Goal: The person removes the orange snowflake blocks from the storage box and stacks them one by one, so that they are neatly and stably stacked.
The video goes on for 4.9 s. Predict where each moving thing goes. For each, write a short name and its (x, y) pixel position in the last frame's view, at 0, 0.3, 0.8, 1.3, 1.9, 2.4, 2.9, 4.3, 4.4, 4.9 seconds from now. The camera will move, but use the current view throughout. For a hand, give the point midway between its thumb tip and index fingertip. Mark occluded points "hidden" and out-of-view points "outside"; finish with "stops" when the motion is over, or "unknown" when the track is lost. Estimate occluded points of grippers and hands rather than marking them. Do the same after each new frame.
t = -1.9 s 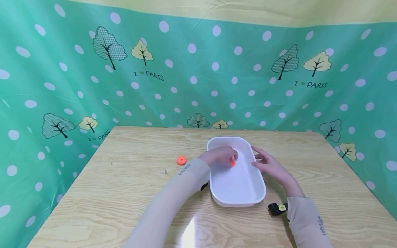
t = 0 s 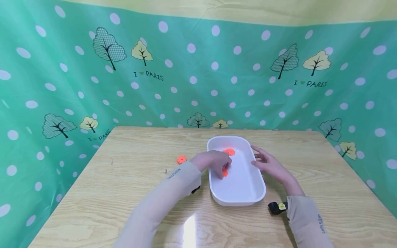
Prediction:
orange snowflake block: (225, 173) (225, 174) (227, 172) (226, 169) (228, 167) (228, 163) (221, 159) (189, 152) (187, 153) (182, 156)
left hand: (222, 175) (222, 175) (224, 174) (223, 172) (226, 171) (228, 166) (222, 163) (190, 154) (188, 155) (183, 158)

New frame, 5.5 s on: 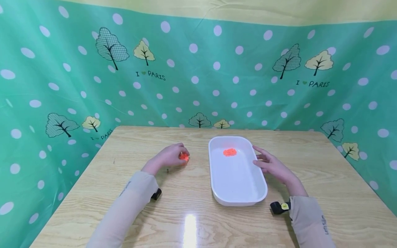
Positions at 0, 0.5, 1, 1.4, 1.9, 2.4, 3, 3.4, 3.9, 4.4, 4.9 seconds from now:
left hand: (185, 160) (184, 161) (192, 153) (205, 149) (221, 151) (227, 155) (231, 154) (229, 157) (228, 158) (230, 160) (232, 160)

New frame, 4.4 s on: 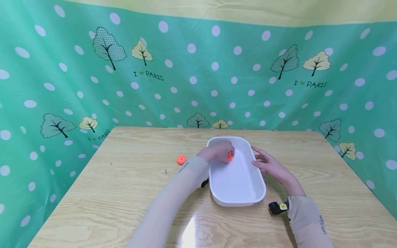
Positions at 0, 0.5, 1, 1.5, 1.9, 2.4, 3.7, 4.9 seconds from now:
orange snowflake block: (230, 156) (231, 156) (229, 156) (221, 157) (212, 155) (196, 155) (182, 158) (182, 159)
left hand: (228, 160) (231, 161) (230, 160) (223, 161) (212, 159) (196, 158) (182, 161) (204, 152)

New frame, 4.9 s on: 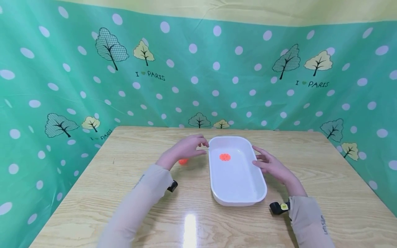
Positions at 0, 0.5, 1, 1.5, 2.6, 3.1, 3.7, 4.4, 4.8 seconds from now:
orange snowflake block: (227, 157) (227, 157) (227, 157) (228, 157) (227, 158) (229, 153) (223, 151) (208, 148) (198, 151)
left hand: (205, 151) (221, 155) (227, 158) (226, 158) (226, 159) (229, 156) (224, 154) (208, 151) (196, 153)

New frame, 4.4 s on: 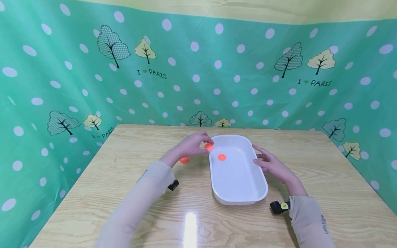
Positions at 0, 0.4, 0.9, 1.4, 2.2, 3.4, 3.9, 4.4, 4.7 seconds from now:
orange snowflake block: (209, 147) (199, 149) (187, 153) (185, 156) stops
left hand: (209, 150) (197, 151) (187, 155) (184, 157) (189, 155) (222, 159) stops

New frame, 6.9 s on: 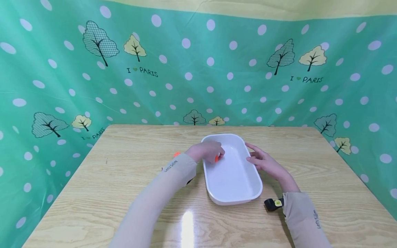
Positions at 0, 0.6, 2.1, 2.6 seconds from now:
orange snowflake block: (217, 158) (218, 156) (198, 144) (183, 149)
left hand: (212, 159) (214, 159) (200, 148) (184, 152)

